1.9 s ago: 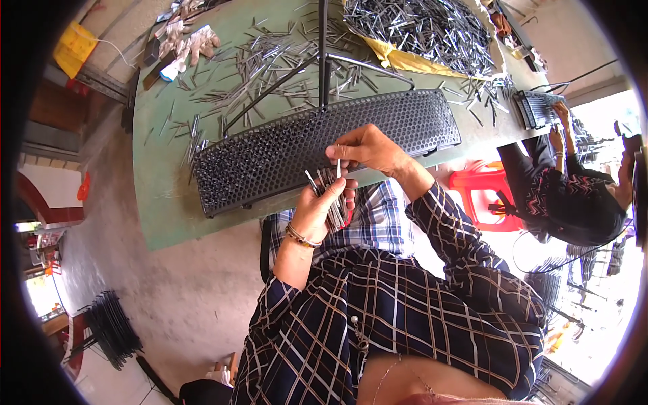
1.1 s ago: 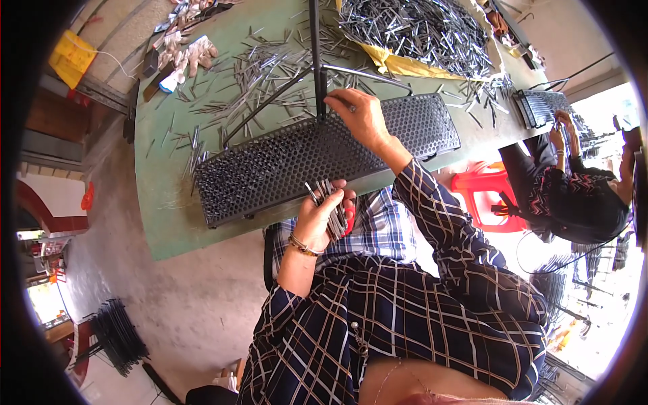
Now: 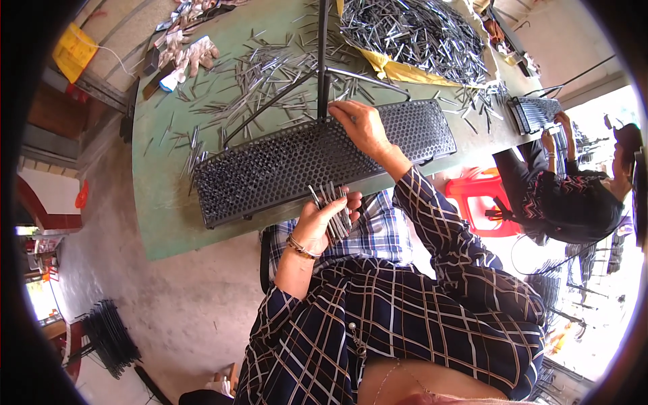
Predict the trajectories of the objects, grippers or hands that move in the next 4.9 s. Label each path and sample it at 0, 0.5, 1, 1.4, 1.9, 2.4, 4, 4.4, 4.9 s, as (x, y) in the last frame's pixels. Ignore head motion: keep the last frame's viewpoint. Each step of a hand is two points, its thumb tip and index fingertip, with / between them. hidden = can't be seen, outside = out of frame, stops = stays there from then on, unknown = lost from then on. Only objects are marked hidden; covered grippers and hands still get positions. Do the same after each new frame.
bundle of thin metal rods: (333, 211) (336, 211) (332, 212) (329, 214) (335, 226) (330, 217) (333, 213) (335, 212) (330, 210)
left hand: (343, 199)/(348, 191) (342, 200)/(350, 193) (342, 201)/(347, 192) (341, 202)/(346, 193) (351, 217)/(355, 206) (338, 201)/(344, 194) (343, 204)/(347, 189) stops
right hand: (335, 112)/(334, 107) (330, 119)/(332, 117) (328, 122)/(331, 118) (325, 177)/(328, 173) (340, 188)/(341, 189) (331, 119)/(329, 113) (332, 115)/(333, 107) (328, 121)/(327, 114) (324, 142)/(329, 137)

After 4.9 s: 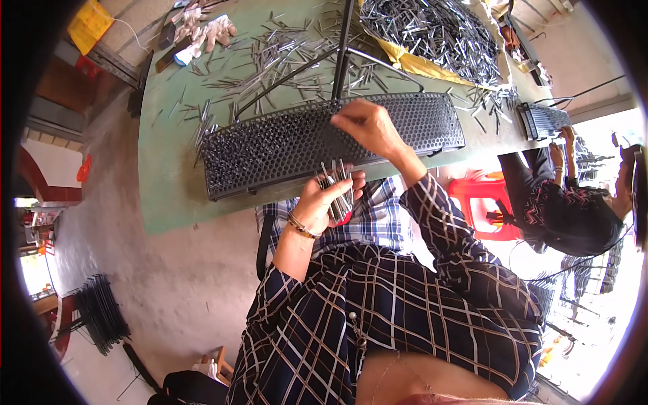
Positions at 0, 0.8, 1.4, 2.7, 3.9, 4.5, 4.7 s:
bundle of thin metal rods: (337, 190) (339, 192) (334, 189) (335, 192) hidden (320, 188) (323, 189)
right hand: (337, 123)/(342, 118) (331, 103)/(335, 99) (333, 145)/(341, 142) (327, 116)/(330, 111) (324, 111)/(325, 105) (330, 170)/(333, 163) (331, 166)/(332, 166)

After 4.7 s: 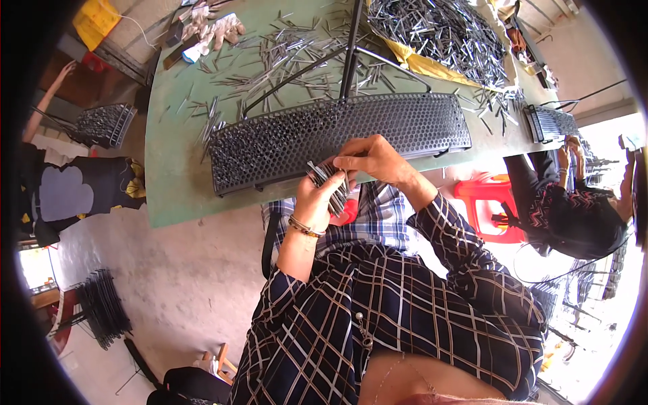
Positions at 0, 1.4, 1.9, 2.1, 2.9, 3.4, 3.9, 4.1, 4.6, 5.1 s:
thin metal rod: hidden hidden (336, 173) (335, 155) hidden hidden hidden hidden hidden hidden
left hand: (341, 173)/(342, 161) (347, 181)/(351, 168) (352, 181)/(357, 174) (346, 178)/(351, 171) (336, 175)/(344, 169) unknown
right hand: (339, 163)/(339, 163) (338, 118)/(340, 111) (331, 158)/(334, 162) (337, 135)/(335, 139) (318, 115)/(320, 110) (309, 117)/(310, 110) (312, 122)/(312, 114) (312, 123)/(313, 116) (311, 128)/(308, 118) (315, 123)/(313, 116)

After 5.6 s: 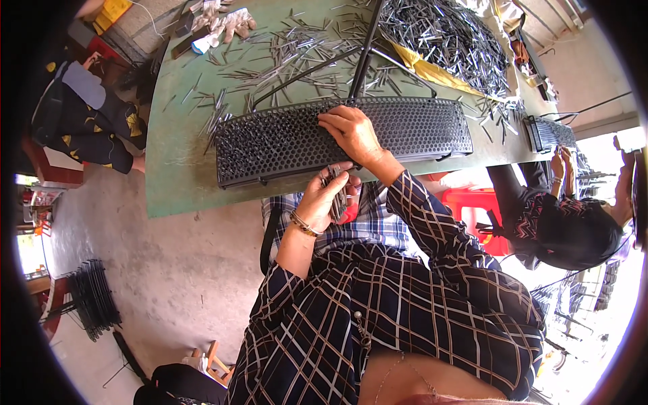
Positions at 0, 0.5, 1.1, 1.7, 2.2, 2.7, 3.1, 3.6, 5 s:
thin metal rod: hidden hidden hidden hidden hidden (345, 124) (342, 114) (341, 109) hidden
right hand: (324, 126)/(323, 118) (327, 166)/(330, 164) (332, 107)/(338, 103) (327, 126)/(327, 119) (337, 161)/(342, 158) (352, 107)/(350, 108) (348, 104)/(346, 100) (348, 107)/(345, 101) (335, 151)/(334, 151)

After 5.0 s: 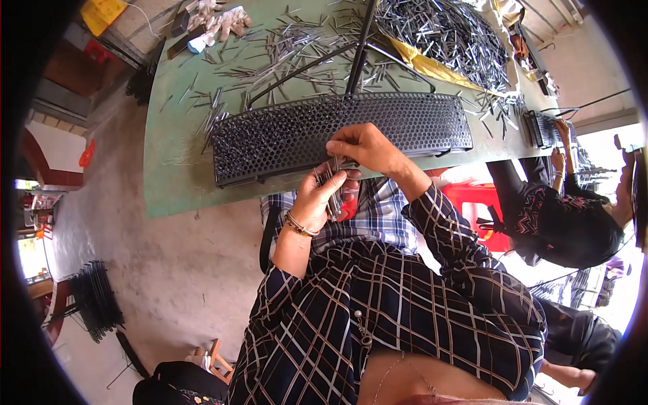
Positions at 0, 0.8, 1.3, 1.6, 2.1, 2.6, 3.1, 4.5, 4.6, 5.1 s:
bundle of thin metal rods: (330, 188) (321, 192) (303, 176) (294, 153) (312, 169) (320, 175) (322, 183) (295, 180) (292, 179) (293, 171)
left hand: (342, 172)/(346, 163) (325, 173)/(323, 155) (278, 152)/(287, 150) (273, 137)/(278, 132) (322, 162)/(313, 151) (297, 168)/(321, 160) (291, 159)/(329, 162) (294, 166)/(300, 158) (289, 164)/(294, 156) (283, 157)/(287, 150)
right hand: (332, 148)/(331, 149) (311, 123)/(308, 113) (312, 129)/(311, 119) (329, 138)/(300, 144) (326, 148)/(315, 158) (313, 158)/(319, 159) (307, 180)/(314, 172) (316, 131)/(313, 122) (318, 135)/(315, 125) (327, 162)/(322, 149)

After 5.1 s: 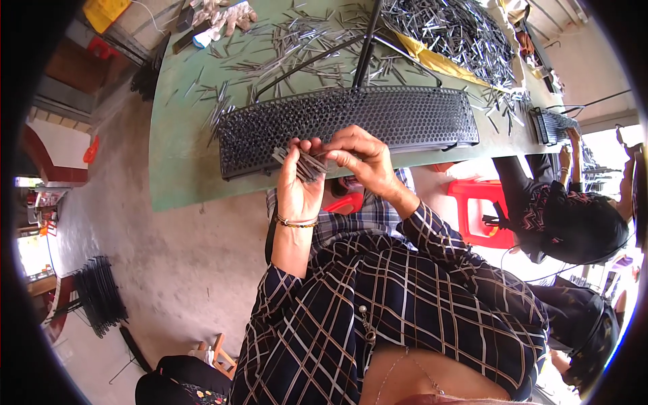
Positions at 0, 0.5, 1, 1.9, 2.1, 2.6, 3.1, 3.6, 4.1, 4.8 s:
bundle of thin metal rods: (301, 163) (323, 176) (323, 180) (319, 174) (313, 174) (322, 180) (323, 179) (323, 180) (323, 179) (318, 174)
thin metal rod: hidden hidden hidden (334, 176) (335, 154) hidden hidden hidden hidden hidden
left hand: (291, 149)/(295, 142) (331, 168)/(336, 160) (330, 171)/(335, 163) (335, 170)/(335, 163) (327, 168)/(328, 162) (332, 172)/(335, 165) (332, 171)/(336, 165) (333, 174)/(337, 167) (333, 174)/(337, 165) (326, 169)/(332, 162)
right hand: (335, 154)/(330, 142) (335, 104)/(336, 95) (324, 116)/(323, 109) (332, 161)/(333, 159) (336, 140)/(334, 137) (342, 103)/(340, 94) (341, 107)/(337, 99) (342, 110)/(338, 103) (339, 119)/(336, 109) (327, 159)/(327, 156)

